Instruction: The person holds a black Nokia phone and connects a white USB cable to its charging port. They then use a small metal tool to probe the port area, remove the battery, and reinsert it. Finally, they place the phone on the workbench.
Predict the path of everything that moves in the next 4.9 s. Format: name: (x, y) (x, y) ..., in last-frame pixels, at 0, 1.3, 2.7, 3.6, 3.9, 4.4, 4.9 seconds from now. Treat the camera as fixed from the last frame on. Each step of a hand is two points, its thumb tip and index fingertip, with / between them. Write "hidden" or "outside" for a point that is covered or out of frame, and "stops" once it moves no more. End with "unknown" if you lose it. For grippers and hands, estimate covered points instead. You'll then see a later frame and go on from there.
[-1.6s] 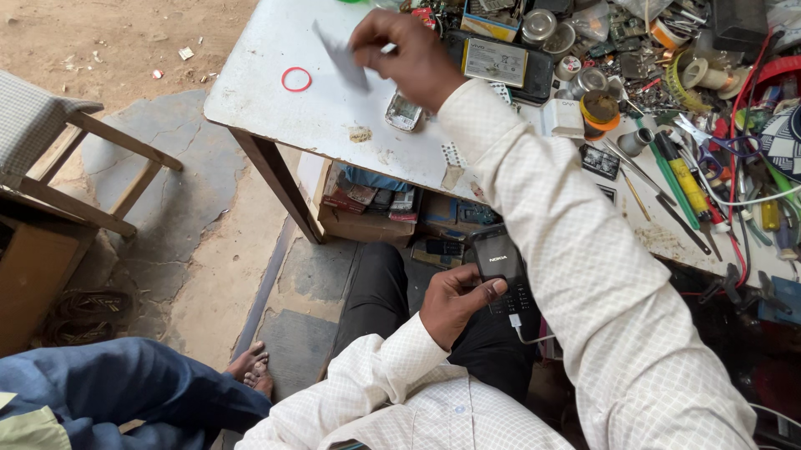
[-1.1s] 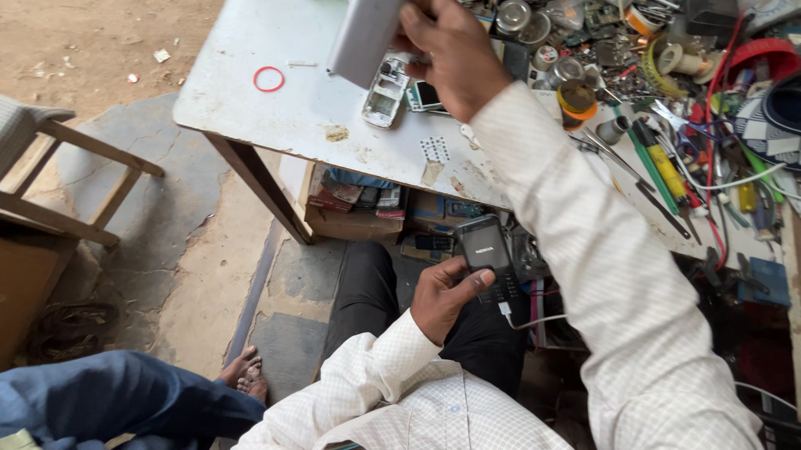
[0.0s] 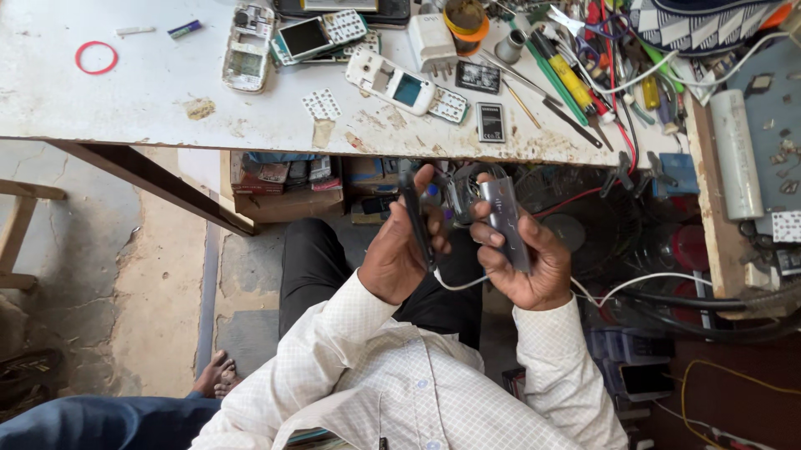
black Nokia phone: (417, 222) (409, 222) (403, 225) (425, 220) (429, 224) (439, 222) (447, 207)
silver phone back cover: (506, 222) (486, 196) (403, 219) hidden hidden hidden hidden
white USB cable: (466, 285) (465, 292) (540, 263) (559, 246) (560, 246) (568, 254) (574, 260)
left hand: (396, 205)/(426, 167) (374, 208)/(409, 170) (379, 210)/(404, 170) (424, 229)/(430, 207) (428, 231)/(433, 207) (439, 228)/(442, 205) (437, 226)/(426, 182)
right hand: (537, 217)/(483, 180) (508, 208)/(484, 171) (406, 255)/(409, 208) (449, 244)/(467, 196) (464, 236)/(463, 211) (467, 218)/(461, 215) (463, 257)/(493, 200)

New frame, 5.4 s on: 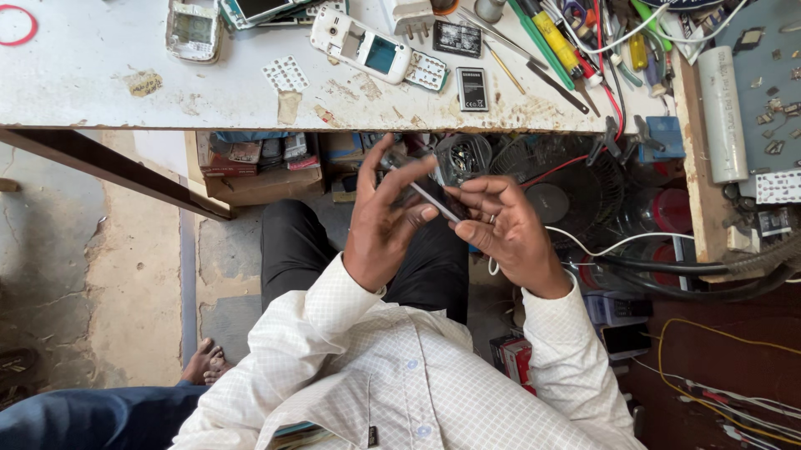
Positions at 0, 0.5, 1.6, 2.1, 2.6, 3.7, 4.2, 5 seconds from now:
black Nokia phone: (425, 194) (431, 201) (419, 208) (424, 206) (463, 185) (524, 97) (526, 82) (524, 74)
white USB cable: (567, 235) (564, 235) (561, 214) (560, 218) (568, 215) (544, 150) (551, 135) (559, 178)
left hand: (432, 207)/(419, 162) (430, 205)/(421, 183) (421, 210)/(408, 147) (426, 205)/(429, 169) (477, 182)/(473, 166) (459, 237)/(454, 197) (433, 253)/(428, 216) (444, 293)/(459, 259)
right hand: (461, 228)/(465, 182) (450, 222)/(450, 185) (457, 251)/(467, 216) (461, 247)/(469, 223) (457, 232)/(505, 186) (518, 138)/(555, 105) (514, 125)/(578, 58) (448, 234)/(398, 192)

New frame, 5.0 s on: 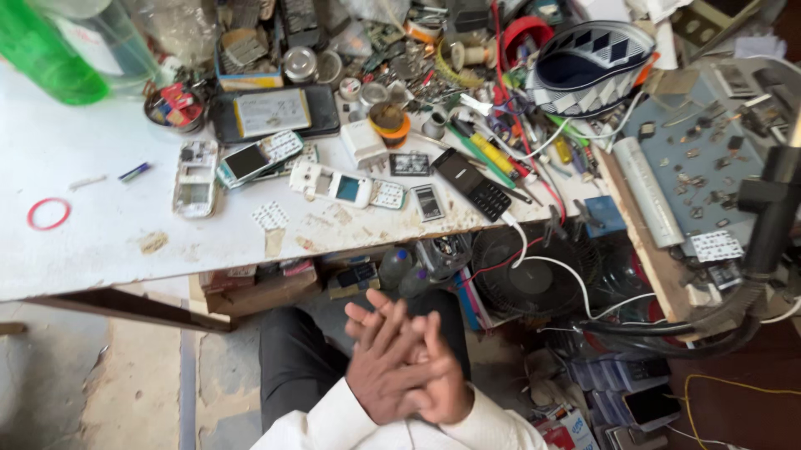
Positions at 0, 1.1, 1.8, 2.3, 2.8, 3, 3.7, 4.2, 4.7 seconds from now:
white phone housing frame: (332, 185) (332, 185) (323, 214) (317, 212) (188, 175) (179, 167) (194, 172) stops
teal keypad circuit board: (373, 193) (373, 193) (373, 193) (373, 193) (373, 193) (373, 193) (373, 193) (376, 190) (326, 183)
left hand: (435, 388)/(444, 351) (298, 212)/(293, 159) (295, 224)/(312, 213) (363, 256)/(350, 239) (198, 246)/(202, 238) (165, 213)/(160, 207) (176, 212)/(166, 193) (343, 207)/(358, 166) (303, 209)/(295, 158)
right hand: (426, 331)/(378, 296) (383, 371)/(378, 366) (388, 377)/(385, 363) (379, 373)/(374, 362) (377, 367)/(372, 361) (379, 366)/(375, 361) (381, 365)/(377, 360) (379, 368)/(376, 362) (388, 364)/(383, 357)

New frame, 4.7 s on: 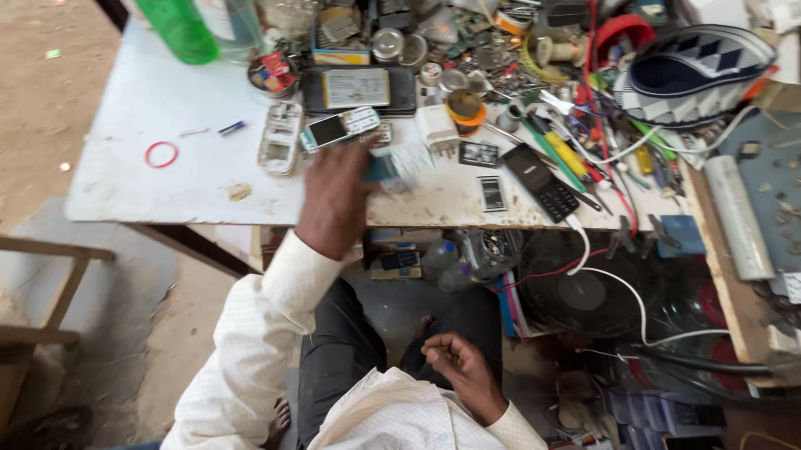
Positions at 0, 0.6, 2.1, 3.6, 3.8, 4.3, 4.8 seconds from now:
teal keypad circuit board: (398, 164) (338, 127) stops
left hand: (373, 185)/(375, 135) (372, 215)/(371, 204) (365, 319)/(356, 291) (365, 319)/(356, 293) unknown
right hand: (426, 349)/(422, 342) (429, 350)/(424, 345) (491, 169)/(496, 147) (545, 220)/(584, 173) (548, 224)/(587, 171) (571, 202)/(594, 167) (616, 232)/(591, 177)

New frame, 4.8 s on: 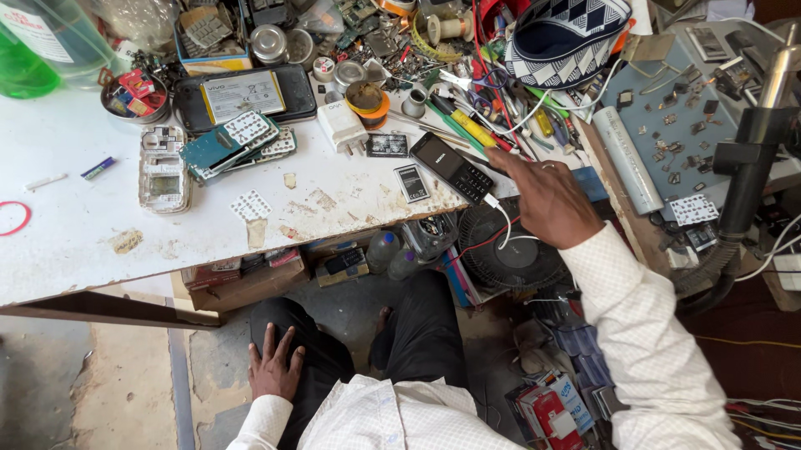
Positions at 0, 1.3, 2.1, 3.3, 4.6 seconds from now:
flat dark metal blade: (482, 161) (354, 162) stops
black and silver Samsung battery: (412, 183) (412, 183) (412, 183) outside hidden
left hand: (312, 332)/(296, 307) (308, 333)/(293, 306) (310, 332)/(295, 305) (341, 335)/(340, 300) (307, 332)/(292, 304)
right hand: (526, 193)/(494, 147) (421, 255)/(416, 242) (417, 227)/(410, 160) outside (656, 222)/(661, 207)

